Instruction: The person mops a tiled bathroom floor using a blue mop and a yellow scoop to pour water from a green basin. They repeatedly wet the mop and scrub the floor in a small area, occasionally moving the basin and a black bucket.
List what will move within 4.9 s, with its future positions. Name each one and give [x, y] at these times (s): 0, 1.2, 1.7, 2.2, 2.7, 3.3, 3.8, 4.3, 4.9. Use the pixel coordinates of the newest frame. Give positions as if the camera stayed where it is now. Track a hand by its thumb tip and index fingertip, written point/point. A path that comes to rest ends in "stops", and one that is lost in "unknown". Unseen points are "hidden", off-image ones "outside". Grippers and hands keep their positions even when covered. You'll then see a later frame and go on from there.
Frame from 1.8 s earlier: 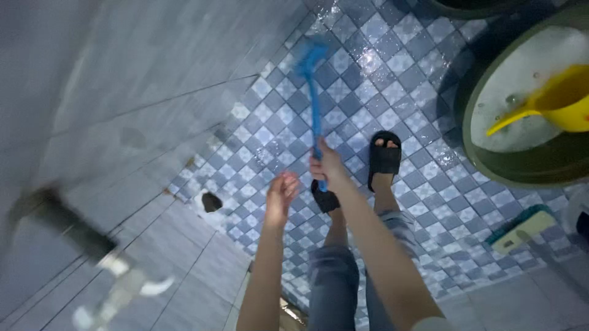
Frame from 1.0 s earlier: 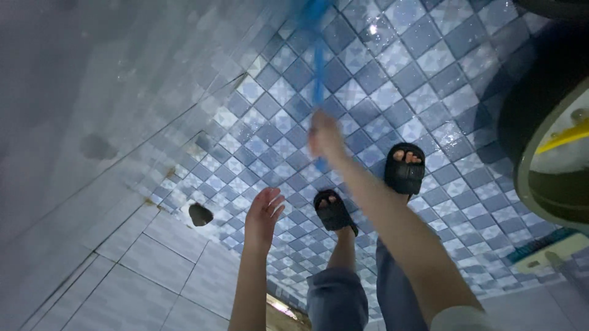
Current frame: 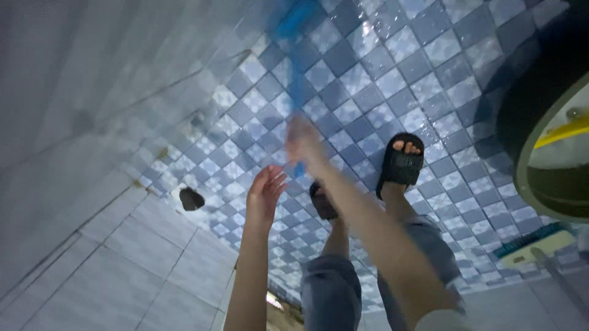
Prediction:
blue long-handled scrub brush: [297, 83] [262, 126] [257, 104] [195, 137] [215, 98] [271, 54] [287, 58] [352, 84] [232, 113]
left hand: [264, 174]/[271, 168] [256, 186]/[264, 177] [241, 196]/[247, 187] [243, 198]/[251, 187] [239, 205]/[247, 195] [239, 198]/[247, 188] [254, 198]/[261, 189] [262, 196]/[265, 189] [255, 157]/[262, 148]
right hand: [291, 131]/[290, 126] [274, 137]/[277, 165] [268, 126]/[264, 143] [212, 145]/[224, 187] [222, 106]/[229, 134] [277, 66]/[281, 97] [293, 81]/[294, 101] [368, 129]/[374, 111] [261, 125]/[271, 123]

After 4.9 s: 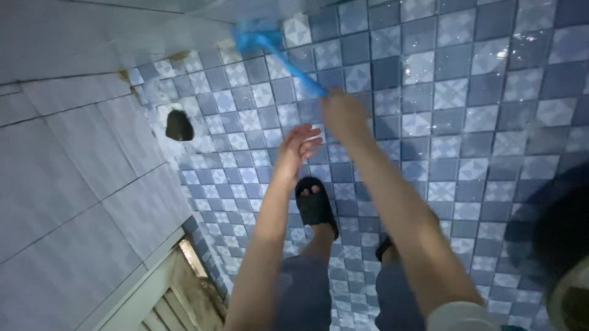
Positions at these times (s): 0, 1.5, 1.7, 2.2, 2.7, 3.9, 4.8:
blue long-handled scrub brush: [296, 72] [500, 42] [374, 42] [430, 89] [417, 111] [332, 138] [335, 135]
left hand: [303, 132]/[308, 125] [272, 146]/[277, 139] [275, 146]/[278, 138] [283, 141]/[287, 134] [355, 165]/[361, 147] [334, 150]/[339, 150] [338, 148]/[339, 149]
right hand: [324, 100]/[331, 102] [513, 88]/[541, 91] [409, 82]/[422, 85] [429, 128]/[409, 131] [406, 141]/[390, 147] [580, 100]/[581, 93] outside

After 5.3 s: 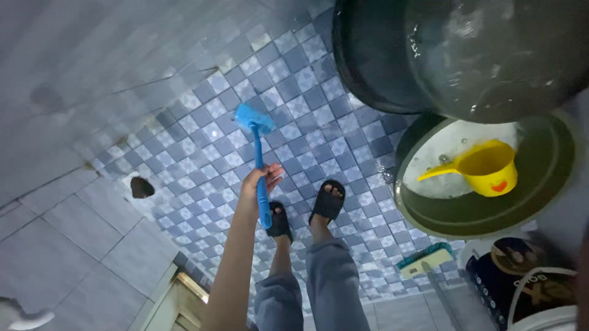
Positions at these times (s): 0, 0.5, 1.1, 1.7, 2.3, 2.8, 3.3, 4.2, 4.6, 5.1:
blue long-handled scrub brush: [259, 161] [254, 178] [238, 269] [275, 249] [285, 217] [290, 201] [314, 179] [327, 186] [341, 208] [271, 261]
black bucket: hidden hidden [211, 183] [174, 197] stops
yellow water scoop: [485, 168] [485, 168] [485, 168] [485, 168] [485, 168] [431, 188] [398, 208] [453, 197] [491, 249] [546, 155]
green basin: [485, 170] [485, 170] [485, 170] [485, 170] [485, 170] [485, 170] [435, 200] [433, 204] [466, 224] [466, 224]
left hand: [263, 168]/[266, 168] [260, 189]/[264, 185] [244, 274]/[249, 271] [293, 270]/[298, 256] [292, 248]/[290, 228] [299, 233]/[295, 214] [325, 206]/[309, 189] [332, 209]/[324, 193] [347, 231]/[352, 217] [280, 286]/[298, 260]

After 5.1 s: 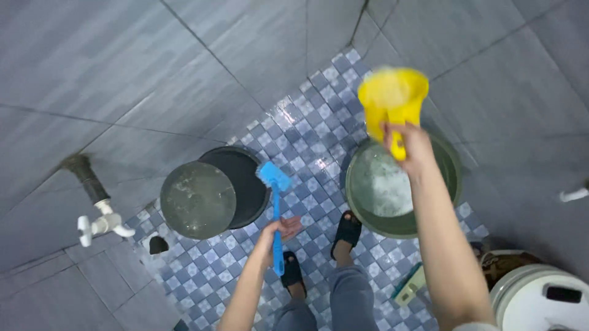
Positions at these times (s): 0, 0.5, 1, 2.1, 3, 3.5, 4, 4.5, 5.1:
blue long-handled scrub brush: [276, 213] [268, 207] [269, 209] [289, 200] [286, 155] [308, 126] [320, 122] [316, 124] [357, 106]
yellow water scoop: [393, 103] [339, 32] [396, 129] [393, 194] [395, 188] stops
left hand: [283, 228]/[295, 217] [276, 218]/[275, 216] [278, 220]/[277, 218] [294, 203]/[302, 210] [263, 174]/[261, 177] [260, 142]/[263, 143] [277, 161]/[273, 157] [286, 155]/[287, 152] [287, 158]/[287, 155]
right hand: [390, 123]/[393, 123] [357, 70]/[353, 65] [398, 133]/[397, 132] [399, 201]/[401, 204] [289, 179]/[282, 184] [298, 145]/[293, 152] [311, 146]/[305, 150] [310, 158]/[298, 170] [344, 130]/[336, 146]

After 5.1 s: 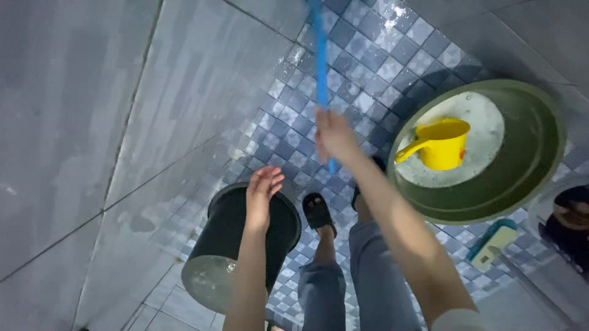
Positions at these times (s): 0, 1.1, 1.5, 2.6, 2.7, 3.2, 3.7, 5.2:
blue long-handled scrub brush: [321, 69] [316, 64] [287, 81] [265, 137] [268, 145] [264, 127] [271, 128] [218, 129]
left hand: [271, 178]/[274, 171] [324, 90]/[311, 82] [295, 114]/[285, 110] [283, 164]/[281, 163] [283, 166]/[280, 167] [280, 156]/[277, 152] [283, 150]/[280, 150] [238, 157]/[239, 156]
right hand: [320, 112]/[320, 139] [302, 127]/[299, 144] [283, 152]/[281, 155] [291, 186]/[289, 211] [289, 192]/[288, 216] [281, 181]/[276, 216] [284, 173]/[277, 197] [245, 179]/[245, 211]

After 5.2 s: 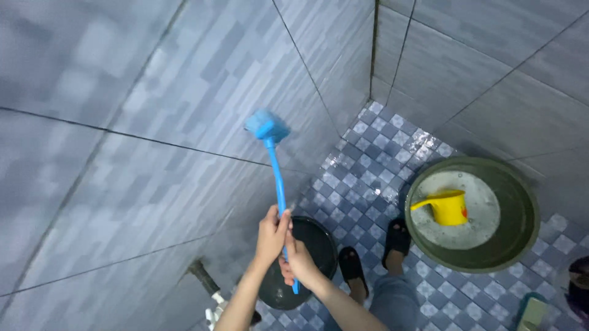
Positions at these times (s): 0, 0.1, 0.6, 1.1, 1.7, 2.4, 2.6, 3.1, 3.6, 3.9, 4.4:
blue long-handled scrub brush: [280, 193] [291, 174] [284, 148] [269, 135] [187, 127] [188, 123] [185, 121] [302, 154] [309, 168] [315, 175] [303, 204]
left hand: [289, 213]/[290, 214] [297, 191]/[296, 190] [290, 170]/[288, 162] [290, 170]/[291, 170] [234, 157]/[237, 152] [233, 155]/[237, 149] [236, 153]/[241, 150] [312, 176]/[308, 172] [282, 196]/[296, 200] [270, 219]/[286, 222] [281, 223]/[293, 226]
right hand: [291, 232]/[286, 259] [300, 207]/[293, 235] [294, 185]/[282, 205] [298, 189]/[295, 192] [251, 178]/[256, 166] [253, 175]/[259, 161] [245, 178]/[254, 168] [313, 192]/[306, 198] [312, 199]/[307, 211] [317, 199]/[308, 215] [302, 225]/[299, 244]

